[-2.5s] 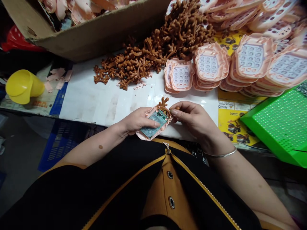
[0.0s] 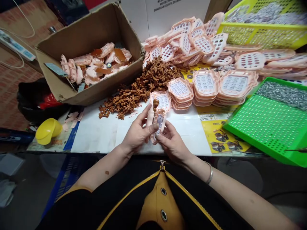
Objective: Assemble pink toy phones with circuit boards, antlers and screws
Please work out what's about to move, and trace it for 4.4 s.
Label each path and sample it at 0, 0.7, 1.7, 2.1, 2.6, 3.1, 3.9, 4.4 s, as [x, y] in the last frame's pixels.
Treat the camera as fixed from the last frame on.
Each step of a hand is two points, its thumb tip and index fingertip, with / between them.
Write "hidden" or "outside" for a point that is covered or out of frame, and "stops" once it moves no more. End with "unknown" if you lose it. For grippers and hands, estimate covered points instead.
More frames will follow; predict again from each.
pink toy phone body with antlers: [152, 120] [158, 123] [155, 133] [161, 132] [174, 126] [160, 115] [208, 142] [234, 149]
left hand: [159, 124]/[152, 104] [162, 121]/[159, 107] [163, 134]/[164, 122] [166, 130]/[166, 123] [172, 132]/[171, 120] [159, 109]/[164, 110] [222, 142]/[217, 135] [250, 151]/[244, 145]
right hand: [155, 136]/[157, 119] [156, 141]/[157, 123] [161, 139]/[154, 129] [167, 135]/[160, 133] [181, 128]/[173, 122] [164, 134]/[166, 119] unknown

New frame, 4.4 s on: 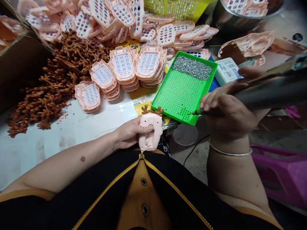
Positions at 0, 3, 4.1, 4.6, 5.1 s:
pink toy phone body with antlers: [151, 131] [150, 133] [146, 136] [143, 125] [140, 116]
electric screwdriver: [261, 95] [244, 118] [249, 110] [251, 107] [234, 114]
left hand: [157, 130]/[159, 124] [159, 132]/[159, 128] [158, 140]/[158, 133] [148, 125]/[151, 121] [141, 112]/[144, 108]
right hand: [215, 97]/[232, 78] [206, 110]/[208, 121] unknown

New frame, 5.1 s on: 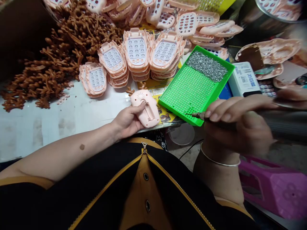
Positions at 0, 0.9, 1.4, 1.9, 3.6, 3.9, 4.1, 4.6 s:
pink toy phone body with antlers: [146, 108] [145, 110] [146, 109] [147, 109] [144, 121] [134, 142] [117, 149] [85, 152]
electric screwdriver: [259, 118] [223, 127] [246, 116] [263, 107] hidden [262, 163] stops
left hand: [148, 104]/[151, 101] [150, 104]/[154, 102] [149, 105]/[153, 103] [149, 104]/[153, 103] [152, 130]/[151, 118] [137, 144]/[144, 133] [125, 149]/[130, 131] [101, 145]/[105, 133]

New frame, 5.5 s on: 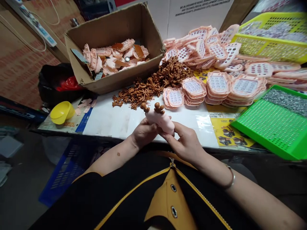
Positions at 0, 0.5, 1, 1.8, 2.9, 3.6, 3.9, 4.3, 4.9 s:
pink toy phone body with antlers: [160, 120] [103, 154] hidden hidden hidden hidden hidden hidden hidden
pink phone back shell: hidden hidden hidden [86, 51] [152, 74] [155, 119] [152, 117] [141, 111] [150, 106]
green and brown circuit board: hidden hidden hidden hidden [156, 101] [150, 131] [152, 133] [146, 129] [147, 128]
small round black speaker: hidden hidden hidden hidden [149, 99] [151, 116] [152, 122] [153, 129] [158, 123]
left hand: [159, 126]/[165, 118] [101, 130]/[106, 129] unknown
right hand: [162, 133]/[161, 130] [158, 138]/[156, 137] [156, 128]/[155, 132] [155, 124]/[155, 130] [155, 95]/[151, 79] [159, 126]/[151, 116] [156, 122]/[151, 112] [158, 110]/[154, 105] [171, 96]/[161, 99]

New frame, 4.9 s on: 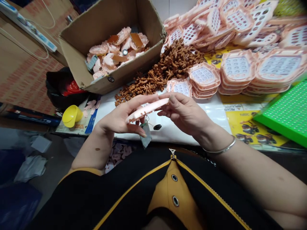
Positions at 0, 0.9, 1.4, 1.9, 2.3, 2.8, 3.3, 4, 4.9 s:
pink phone back shell: [148, 109] [138, 115] [126, 109] [146, 116] [158, 121] [163, 119] [167, 120] [168, 121] [152, 120]
green and brown circuit board: [145, 134] [163, 131] [152, 128] [164, 138] [172, 144] [177, 132] [179, 132] hidden [179, 124]
small round black speaker: [157, 127] [159, 118] [160, 114] [159, 112] [162, 113] [169, 106] [170, 107] [171, 108] [152, 109]
left hand: [141, 143]/[157, 97] [143, 155]/[153, 90] [131, 152]/[142, 91] unknown
right hand: [170, 97]/[160, 98] [155, 124]/[147, 122] [158, 121]/[156, 110] [167, 119]/[154, 112] [167, 116]/[160, 112] [173, 110]/[169, 104] [173, 112]/[171, 107] [172, 110]/[175, 100] [186, 141]/[172, 119]

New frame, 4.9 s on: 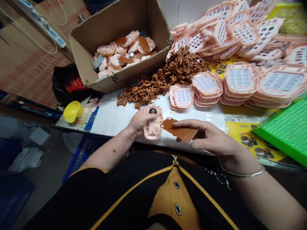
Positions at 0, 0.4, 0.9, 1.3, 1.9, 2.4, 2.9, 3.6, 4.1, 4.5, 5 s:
pink phone back shell: [153, 123] [157, 135] [160, 135] [162, 135] [162, 136] [164, 137] [164, 137] [168, 138] stops
green and brown circuit board: [179, 130] [180, 118] [180, 116] [178, 113] [176, 113] [177, 114] [186, 115] [178, 116] [177, 115] [182, 115] [176, 116]
small round black speaker: [153, 112] [160, 122] [163, 124] [164, 124] [166, 125] [167, 125] stops
left hand: [162, 116]/[161, 111] [162, 123]/[167, 122] [166, 121]/[169, 124] [172, 129]/[173, 128] [171, 131]/[174, 128] [174, 129]/[174, 128] [174, 128]/[174, 130] [173, 131]/[175, 130] [174, 130]/[172, 130] [174, 133]/[175, 129] [173, 134]/[172, 128]
right hand: [184, 147]/[172, 124] [176, 120]/[172, 120] [179, 115]/[184, 128] [176, 111]/[182, 124] [175, 112]/[174, 121] [176, 112]/[174, 121] [187, 109]/[186, 100] [176, 114]/[182, 112] [177, 112]/[176, 114] [182, 112]/[184, 113] [176, 115]/[176, 110]

